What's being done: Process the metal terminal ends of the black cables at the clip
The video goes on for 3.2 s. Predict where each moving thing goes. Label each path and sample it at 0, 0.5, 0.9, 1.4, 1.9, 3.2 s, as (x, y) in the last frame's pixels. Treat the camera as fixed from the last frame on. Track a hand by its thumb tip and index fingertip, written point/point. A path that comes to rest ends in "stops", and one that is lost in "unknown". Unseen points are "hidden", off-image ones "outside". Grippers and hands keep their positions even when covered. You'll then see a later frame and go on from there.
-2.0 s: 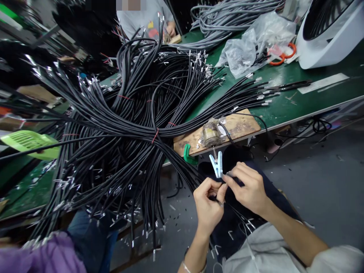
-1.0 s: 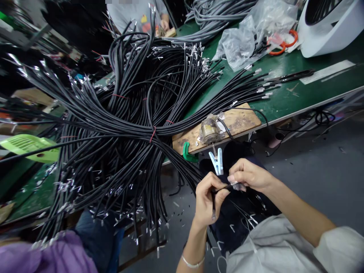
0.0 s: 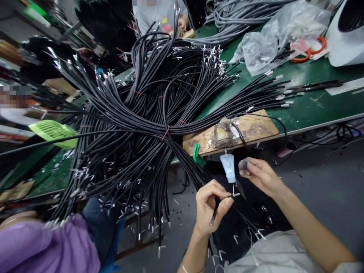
single black cable: (225, 197) (228, 190) (229, 188) (228, 188) (228, 193) (229, 200)
left hand: (232, 197)/(230, 199) (235, 192)/(235, 195) (230, 188)/(232, 195) (230, 189)/(230, 209) (235, 196)/(233, 200) (236, 202)/(235, 203)
right hand: (246, 164)/(240, 167) (237, 182)/(240, 195) (237, 181)/(236, 193) (233, 189)/(234, 186) (237, 193)/(236, 194) (235, 192)/(242, 204)

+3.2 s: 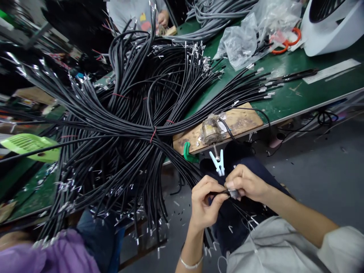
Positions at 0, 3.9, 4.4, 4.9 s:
single black cable: (222, 193) (221, 203) (228, 204) (225, 210)
left hand: (228, 193)/(227, 194) (227, 206)/(229, 205) (232, 205)/(233, 206) (227, 214)/(229, 213)

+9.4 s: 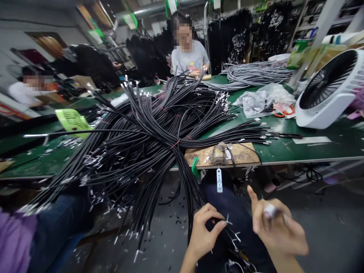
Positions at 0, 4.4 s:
single black cable: (222, 221) (217, 228)
left hand: (226, 222)/(226, 223) (225, 232)/(224, 231)
right hand: (284, 218)/(271, 217) (243, 231)/(243, 228)

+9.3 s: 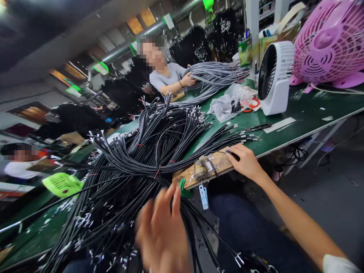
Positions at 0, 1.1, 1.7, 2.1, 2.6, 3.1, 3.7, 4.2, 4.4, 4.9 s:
bunch of black cables: (210, 146) (192, 151) (192, 135) (205, 132) (203, 261) (198, 247) (212, 248) (207, 249) (209, 243) (199, 243)
left hand: (191, 183)/(192, 171) (183, 152)/(180, 155) (186, 142)/(184, 143) (197, 142)/(197, 138) (200, 268)/(201, 266) (203, 233)/(206, 230) (214, 229)/(217, 225) (211, 227)/(213, 223) (213, 224)/(213, 218) (206, 222)/(211, 227)

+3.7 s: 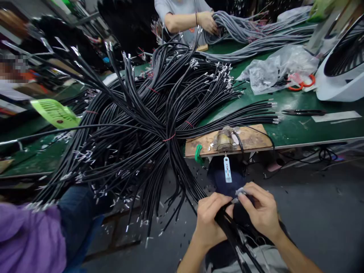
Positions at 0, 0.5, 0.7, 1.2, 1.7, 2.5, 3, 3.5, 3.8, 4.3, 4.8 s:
bunch of black cables: (225, 221) (218, 221) (220, 216) (212, 214) (206, 218) (205, 211) (207, 203) (210, 202) (210, 209) (211, 215) (218, 222)
left hand: (230, 206)/(235, 204) (224, 202)/(229, 200) (227, 200)/(228, 195) (221, 197)/(226, 202) (219, 197)/(220, 208) (227, 201)/(226, 204) (225, 193)/(222, 195) (227, 190)/(226, 192) (228, 197)/(229, 199) (229, 207)/(227, 205) (227, 205)/(229, 211)
right hand: (240, 195)/(239, 199) (233, 186)/(236, 196) (229, 186)/(233, 196) (225, 188)/(224, 192) (226, 191)/(226, 194) (230, 196)/(231, 204) (227, 157)/(223, 170) (239, 156)/(227, 170) (242, 175)/(241, 181) (226, 200)/(225, 203) (229, 189)/(232, 201)

